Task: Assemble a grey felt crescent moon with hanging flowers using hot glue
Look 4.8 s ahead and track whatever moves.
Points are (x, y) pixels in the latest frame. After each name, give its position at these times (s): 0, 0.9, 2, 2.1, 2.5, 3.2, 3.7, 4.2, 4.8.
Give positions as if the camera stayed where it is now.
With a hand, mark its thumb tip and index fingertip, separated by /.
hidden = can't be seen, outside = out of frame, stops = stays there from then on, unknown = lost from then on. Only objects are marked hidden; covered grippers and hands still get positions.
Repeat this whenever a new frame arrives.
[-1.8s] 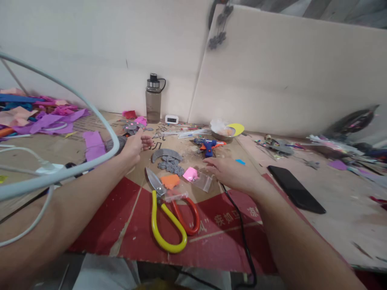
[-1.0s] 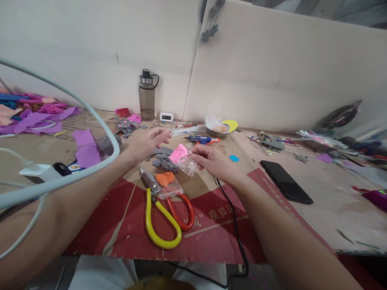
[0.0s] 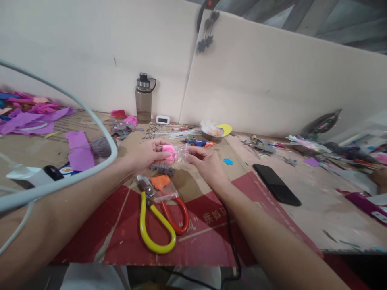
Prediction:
clear bag of pink clay: (174, 153) (173, 156) (175, 159) (174, 160) (174, 161) (173, 161) (174, 160) (171, 154) (182, 175)
left hand: (174, 154)/(171, 149) (175, 155)/(174, 155) (178, 156)/(177, 161) (176, 153)/(175, 159) (177, 155)/(177, 162) (175, 154)/(177, 160) (174, 153)/(173, 159) (176, 154)/(171, 156) (184, 167)/(184, 165)
right hand: (187, 156)/(182, 152) (179, 158)/(175, 154) (180, 157)/(175, 155) (180, 157)/(175, 155) (178, 159)/(175, 157) (178, 160)/(178, 159) (182, 160)/(181, 160) (192, 147)/(192, 148) (195, 144)/(195, 146)

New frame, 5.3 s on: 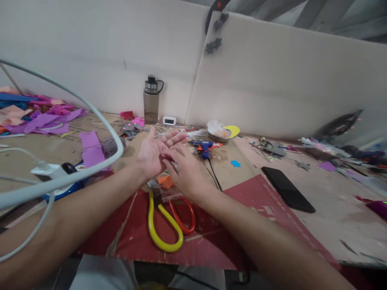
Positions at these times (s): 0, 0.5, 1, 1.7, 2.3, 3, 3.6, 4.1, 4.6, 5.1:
small pink clay ball: (177, 147) (150, 149) hidden hidden hidden (151, 148) hidden hidden (138, 155) (138, 155)
left hand: (156, 123)/(179, 131) (140, 119)/(162, 122) (142, 121)/(168, 124) (140, 119)/(165, 122) (140, 120)/(167, 124) (139, 126)/(165, 130) (146, 131)/(148, 140) (148, 137)/(149, 142) (142, 130)/(145, 134) (177, 147)/(176, 150)
right hand: (164, 160)/(157, 156) (150, 170)/(150, 153) (146, 179)/(148, 150) (145, 182)/(145, 151) (150, 176)/(150, 148) (159, 166)/(161, 141) (175, 157)/(172, 150) (189, 151)/(183, 146) (199, 152)/(198, 157) (198, 179)/(197, 177)

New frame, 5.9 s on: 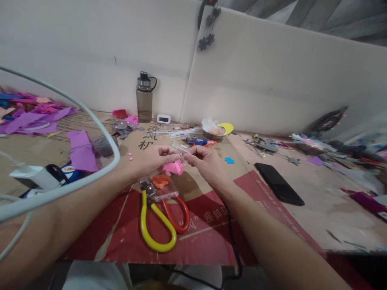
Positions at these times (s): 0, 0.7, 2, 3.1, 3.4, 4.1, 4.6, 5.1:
left hand: (182, 158)/(180, 161) (179, 152)/(179, 153) (180, 154)/(177, 156) (177, 150)/(173, 157) (180, 152)/(176, 157) (181, 154)/(176, 159) (178, 151)/(173, 157) (176, 148)/(174, 154)
right hand: (184, 154)/(187, 160) (188, 149)/(186, 144) (182, 153)/(188, 159) (181, 154)/(188, 163) (183, 153)/(187, 161) (181, 154)/(186, 161) (183, 152)/(186, 159) (182, 154)/(185, 158)

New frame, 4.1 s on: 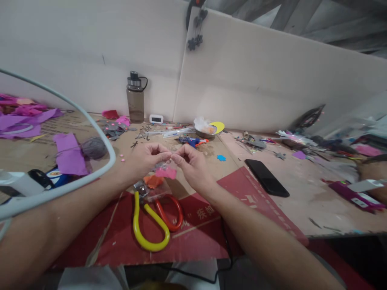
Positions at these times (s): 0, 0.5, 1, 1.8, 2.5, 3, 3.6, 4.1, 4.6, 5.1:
clear bag of pink clay: (166, 168) (163, 167) (167, 164) (218, 143) (215, 147) (213, 150) stops
clear bag of orange clay: (155, 186) (155, 186) (155, 186) (155, 186) (158, 186) (159, 154) (172, 160) (170, 160) (168, 167) (175, 183)
left hand: (172, 154)/(168, 159) (169, 151)/(165, 157) (168, 149)/(166, 154) (160, 141)/(158, 144) (154, 185)/(161, 178) (160, 155)/(158, 154) (175, 159)/(168, 164) (173, 161)/(168, 167) (171, 160)/(166, 168) (174, 195)/(169, 198)
right hand: (172, 154)/(178, 161) (174, 152)/(178, 158) (174, 154)/(177, 157) (225, 136)/(226, 134) (192, 143)/(191, 135) (176, 152)/(173, 158) (168, 166)/(173, 172) (165, 169)/(173, 174) (166, 161)/(173, 170) (177, 191)/(185, 190)

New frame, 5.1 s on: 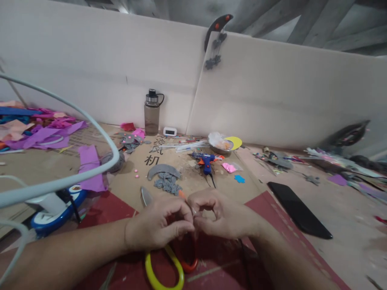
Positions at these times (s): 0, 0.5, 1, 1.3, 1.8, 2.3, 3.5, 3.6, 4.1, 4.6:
clear bag of orange clay: (193, 213) (187, 190) (198, 176) (209, 168) (265, 147) (241, 155) (192, 188) (193, 189) (221, 165) (228, 166)
grey felt crescent with hanging flowers: (165, 174) (165, 174) (168, 172) (177, 159) (188, 144) (172, 173) stops
left hand: (193, 228)/(187, 230) (169, 168)/(168, 168) (164, 171)/(161, 166) (171, 152)/(167, 151) (182, 144)/(177, 143) (168, 165)/(166, 158) (204, 202)/(190, 194) (202, 202)/(191, 197) (190, 186)/(183, 196) (160, 143)/(158, 156)
right hand: (196, 223)/(206, 224) (198, 186)/(207, 190) (207, 173)/(215, 178) (217, 166)/(226, 170) (276, 145)/(283, 155) (248, 153)/(256, 160) (191, 187)/(199, 193) (191, 189)/(200, 194) (228, 161)/(235, 169) (233, 159)/(242, 167)

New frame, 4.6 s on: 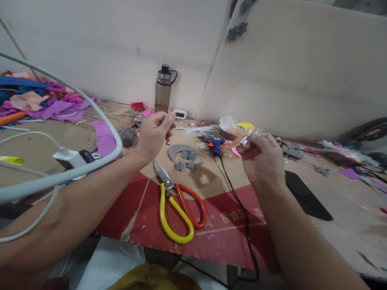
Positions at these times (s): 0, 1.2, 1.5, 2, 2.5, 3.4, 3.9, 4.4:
clear bag of orange clay: (243, 140) (202, 163) (202, 164) (199, 155) (218, 148) (201, 165) (194, 159) (190, 155)
left hand: (176, 113)/(173, 128) (206, 156)/(200, 168) (203, 156)/(197, 166) (212, 171)/(206, 177) (225, 224)/(213, 216) (210, 162)/(204, 164) (202, 155)/(196, 154) (198, 151)/(191, 153)
right hand: (249, 134)/(257, 142) (199, 161)/(208, 166) (199, 160)/(208, 164) (204, 159)/(212, 158) (228, 142)/(235, 142) (209, 153)/(214, 154) (207, 153)/(205, 152) (201, 156)/(203, 163)

